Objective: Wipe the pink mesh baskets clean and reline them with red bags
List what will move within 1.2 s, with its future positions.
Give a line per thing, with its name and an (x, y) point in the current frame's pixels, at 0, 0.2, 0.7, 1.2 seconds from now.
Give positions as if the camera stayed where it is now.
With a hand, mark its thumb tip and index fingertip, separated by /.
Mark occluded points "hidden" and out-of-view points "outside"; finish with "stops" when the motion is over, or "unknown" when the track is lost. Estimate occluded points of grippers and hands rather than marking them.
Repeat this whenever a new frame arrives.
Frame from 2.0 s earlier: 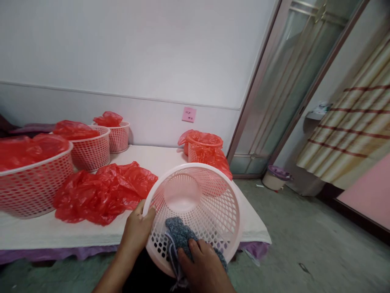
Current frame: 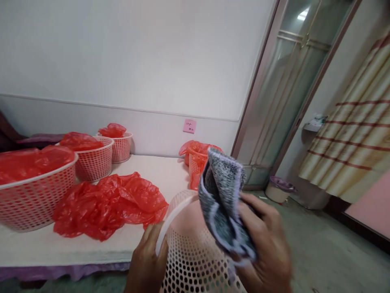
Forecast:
pink mesh basket: (198, 246) (200, 249) (198, 242) (195, 237)
blue-grey cleaning cloth: (223, 203) (201, 200) (233, 205) (249, 229)
left hand: (166, 236)/(169, 221) (167, 243)/(174, 227) (156, 229)/(156, 221) (156, 228)/(153, 225)
right hand: (232, 231)/(226, 201) (218, 216)/(208, 191) (238, 211)/(234, 194) (246, 229)/(248, 214)

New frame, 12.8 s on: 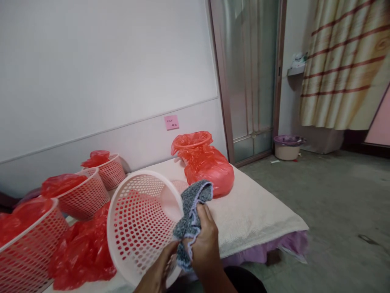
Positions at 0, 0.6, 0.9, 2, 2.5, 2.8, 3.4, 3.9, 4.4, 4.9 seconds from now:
pink mesh basket: (149, 224) (144, 220) (142, 217) (139, 210) (146, 209) (149, 209) (154, 208) (162, 199) (150, 220) (145, 204)
blue-grey cleaning cloth: (192, 216) (196, 211) (189, 214) (170, 231) (185, 226) (193, 223) (201, 201) (159, 240) (204, 203) (155, 245)
left hand: (183, 290)/(183, 240) (148, 252)/(153, 236) (151, 225)/(150, 216) (171, 189)/(170, 196) (172, 187)/(181, 187) (182, 222)/(185, 206) (154, 249)/(163, 235) (153, 216)/(148, 212) (132, 214)/(132, 209) (132, 196)/(136, 194)
right hand: (189, 232)/(187, 206) (198, 217)/(193, 205) (190, 227)/(185, 212) (163, 258)/(165, 221) unknown

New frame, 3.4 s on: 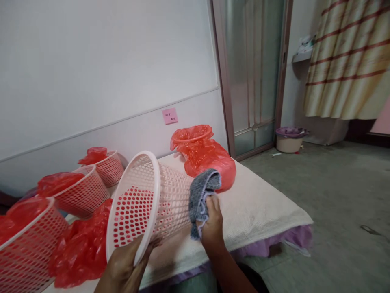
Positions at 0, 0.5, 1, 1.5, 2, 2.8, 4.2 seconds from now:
pink mesh basket: (151, 208) (159, 198) (147, 221) (141, 204) (134, 230) (146, 188) (141, 195)
blue-grey cleaning cloth: (202, 198) (158, 241) (205, 200) (154, 245) (190, 217) hidden (160, 244)
left hand: (151, 252)/(161, 236) (149, 217)/(144, 212) (127, 215)/(126, 210) (127, 195)/(130, 194) (158, 218)/(162, 206) (148, 239)/(153, 218) (126, 197)/(128, 190)
right hand: (200, 212)/(199, 198) (159, 254)/(156, 243) (205, 209)/(203, 194) (157, 262)/(150, 251) (180, 230)/(184, 218) unknown

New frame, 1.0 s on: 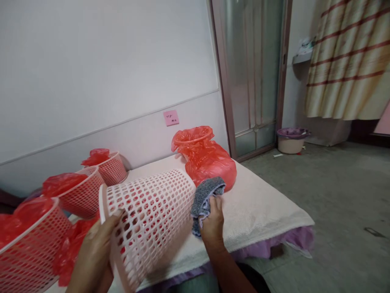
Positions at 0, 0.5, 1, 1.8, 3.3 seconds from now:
pink mesh basket: (148, 220) (143, 204) (136, 228) (147, 188) (143, 195)
blue-grey cleaning cloth: (205, 200) (155, 244) (190, 217) hidden (161, 243)
left hand: (129, 215)/(129, 210) (129, 195)/(132, 194) (159, 217)/(164, 206) (149, 238)/(155, 217) (129, 197)/(130, 190)
right hand: (205, 209)/(203, 194) (158, 260)/(152, 250) (181, 230)/(184, 218) unknown

